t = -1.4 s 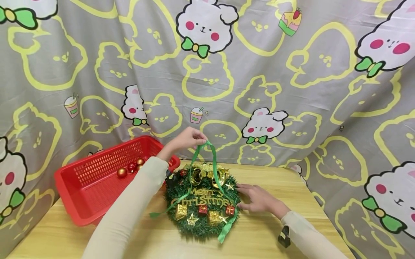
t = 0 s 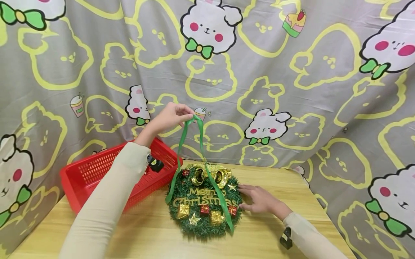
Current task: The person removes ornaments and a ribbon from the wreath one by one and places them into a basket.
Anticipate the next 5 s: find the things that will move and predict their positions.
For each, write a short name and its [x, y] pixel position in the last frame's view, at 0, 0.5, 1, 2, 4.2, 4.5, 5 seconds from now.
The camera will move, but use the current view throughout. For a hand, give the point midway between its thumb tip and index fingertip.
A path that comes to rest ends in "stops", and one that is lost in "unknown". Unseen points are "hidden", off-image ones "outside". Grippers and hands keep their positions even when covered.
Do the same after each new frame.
green ribbon: [200, 124] [189, 108] [151, 100] [130, 130] [120, 157] [127, 160] [133, 168]
left hand: [193, 117] [182, 99] [143, 74] [130, 106] [119, 154] [125, 159] [130, 166]

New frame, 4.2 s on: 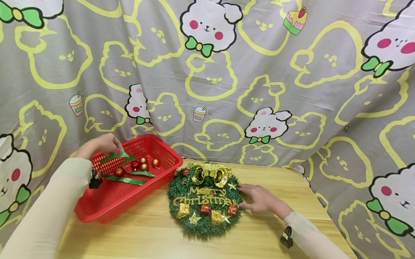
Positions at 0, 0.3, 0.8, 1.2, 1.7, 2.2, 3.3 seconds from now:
green ribbon: [120, 156] [127, 160] [133, 168] [131, 173] [131, 175] stops
left hand: [119, 154] [125, 158] [130, 165] [126, 171] [122, 175] [122, 175] unknown

